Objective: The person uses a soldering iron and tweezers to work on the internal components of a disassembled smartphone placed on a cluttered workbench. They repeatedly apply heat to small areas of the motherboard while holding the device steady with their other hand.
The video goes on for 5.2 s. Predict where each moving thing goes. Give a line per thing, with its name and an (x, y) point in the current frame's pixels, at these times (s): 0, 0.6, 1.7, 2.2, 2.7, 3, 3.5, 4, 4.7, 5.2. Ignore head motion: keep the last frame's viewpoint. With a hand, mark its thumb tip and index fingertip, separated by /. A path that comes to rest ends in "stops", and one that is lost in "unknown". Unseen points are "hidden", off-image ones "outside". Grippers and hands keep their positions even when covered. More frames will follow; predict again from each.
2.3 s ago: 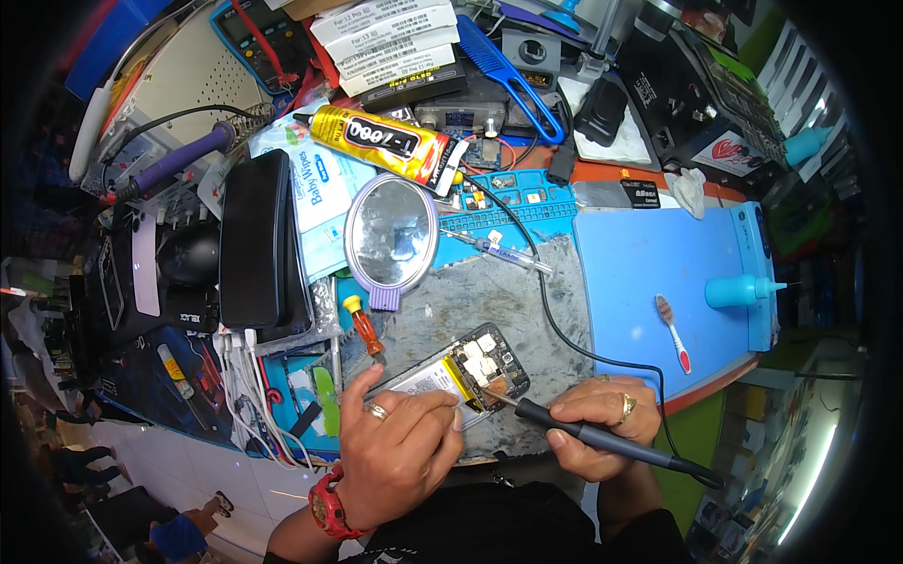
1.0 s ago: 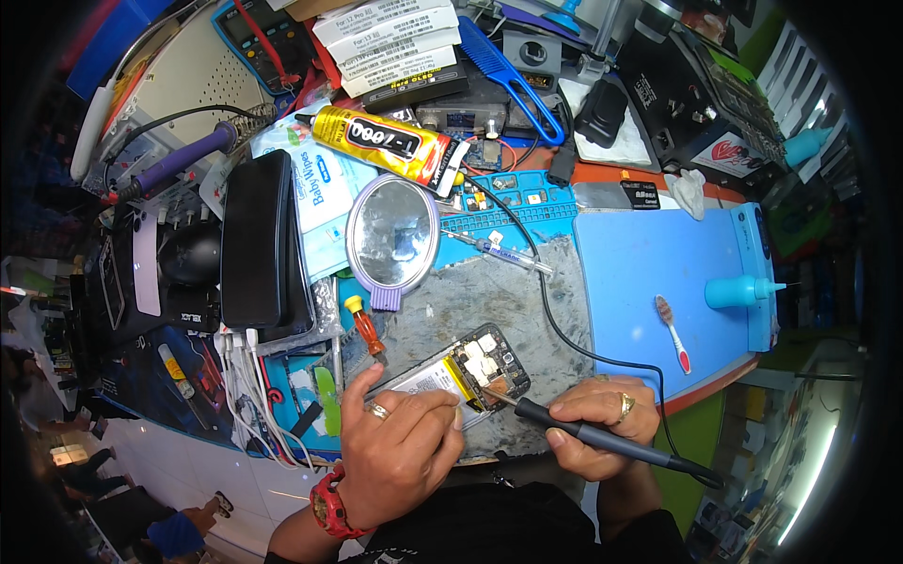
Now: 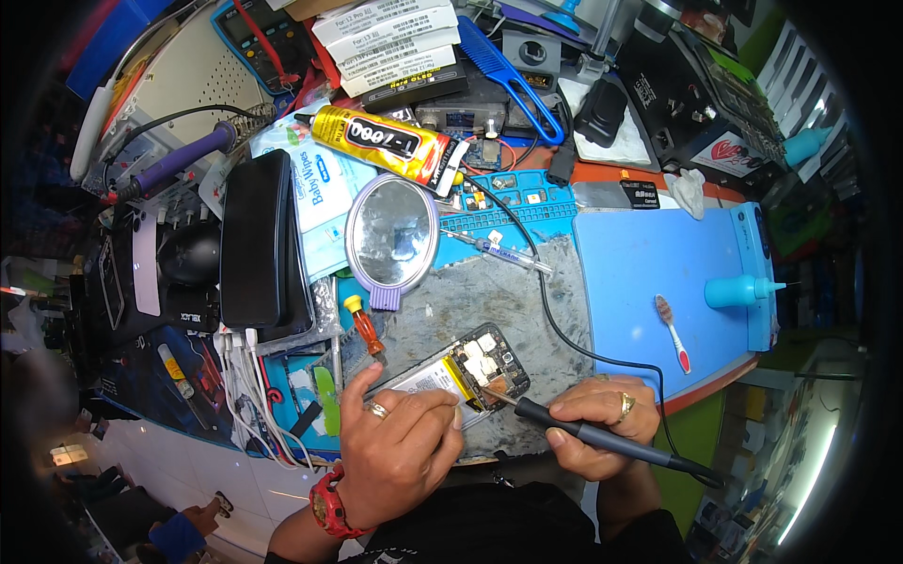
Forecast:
grey and black soldering iron: (600, 439) (600, 437) (602, 436) (602, 428) (613, 411) (616, 400) (621, 389) (696, 210) (591, 5) (561, 48)
small black spool of solder wire: hidden hidden hidden hidden hidden (365, 436) (356, 439) (345, 437) (353, 444) (354, 449)
right hand: (546, 429)/(556, 413) (547, 431)/(559, 412) (547, 426)/(559, 409) (549, 420)/(562, 403) (564, 400)/(571, 386) (574, 390)/(575, 373) (580, 376)/(582, 357) (671, 188)/(652, 159) (539, 15)/(560, 28) (513, 61)/(510, 72)

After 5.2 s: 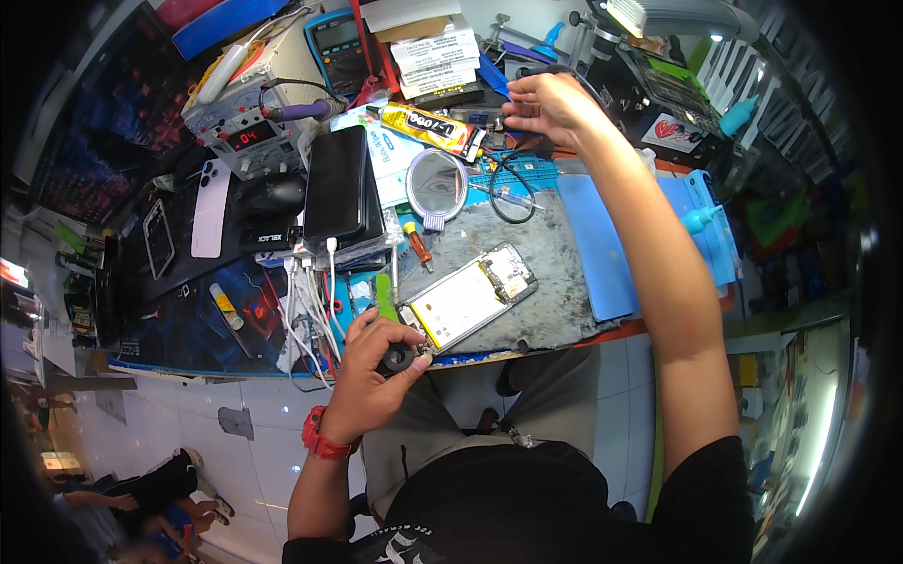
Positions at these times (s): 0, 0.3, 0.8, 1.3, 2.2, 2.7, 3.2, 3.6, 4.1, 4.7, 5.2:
small black spool of solder wire: (397, 358) (396, 352) (403, 357) hidden hidden hidden (387, 338) (389, 339) (388, 340) (390, 348) (391, 356)
left hand: (423, 363)/(415, 345) (417, 353)/(411, 348) (417, 352)/(413, 349) (418, 351)/(415, 347) (416, 350)/(414, 345) (414, 346)/(409, 339) (413, 350)/(409, 341) (411, 352)/(410, 341) (412, 350)/(410, 342) (410, 351)/(406, 342) (402, 350)/(396, 344)
right hand: (510, 80)/(508, 88) (492, 180)/(494, 176) (535, 213)/(539, 211) (460, 339)/(459, 333) (436, 330)/(443, 324) (435, 326)/(440, 319) stops

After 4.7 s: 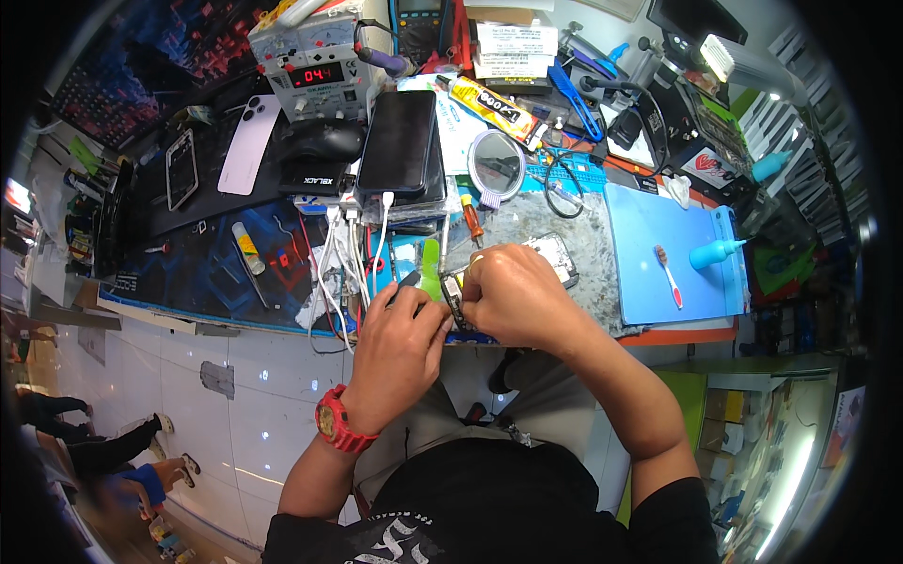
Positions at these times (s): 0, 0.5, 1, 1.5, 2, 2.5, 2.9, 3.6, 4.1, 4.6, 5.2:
small black spool of solder wire: (425, 319) (426, 326) (406, 330) (426, 391) (457, 431) (506, 430) (487, 415) (455, 390) (484, 369) (512, 347) hidden
left hand: (445, 325)/(443, 315) (438, 322)/(434, 315) (416, 324)/(413, 320) (450, 379)/(444, 376) (484, 420)/(480, 416) (550, 450)/(546, 379) (521, 400)/(530, 377) (488, 375)/(472, 379) (536, 370)/(549, 332) (541, 351)/(541, 324) (529, 329)/(541, 317)
right hand: (477, 299)/(480, 297) (477, 299)/(481, 297) (502, 276)/(506, 271) (548, 407)/(563, 394) (535, 423)/(552, 390) (527, 428)/(520, 423) (531, 398)/(529, 383) (565, 349)/(559, 349) (541, 361)/(548, 361) (557, 322)/(554, 327) (554, 314)/(542, 323)

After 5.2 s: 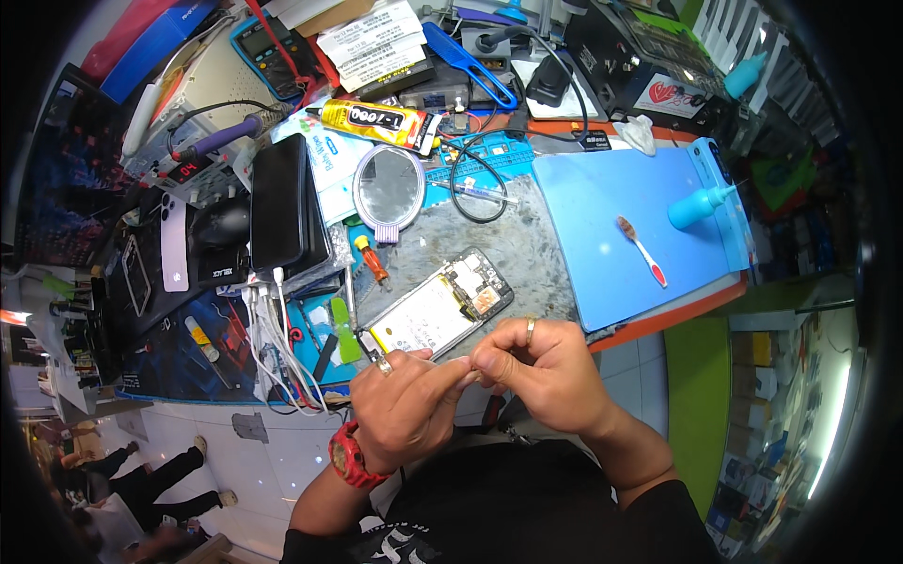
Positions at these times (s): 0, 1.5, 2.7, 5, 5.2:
grey and black soldering iron: (505, 34) (626, 212) (586, 309) stops
left hand: (459, 371)/(461, 362) (442, 333)/(433, 331) (442, 339)/(433, 333) (447, 335)/(436, 336) (444, 331)/(436, 337)
right hand: (475, 356)/(469, 363) (661, 224)/(643, 183) (537, 326)/(556, 305) stops

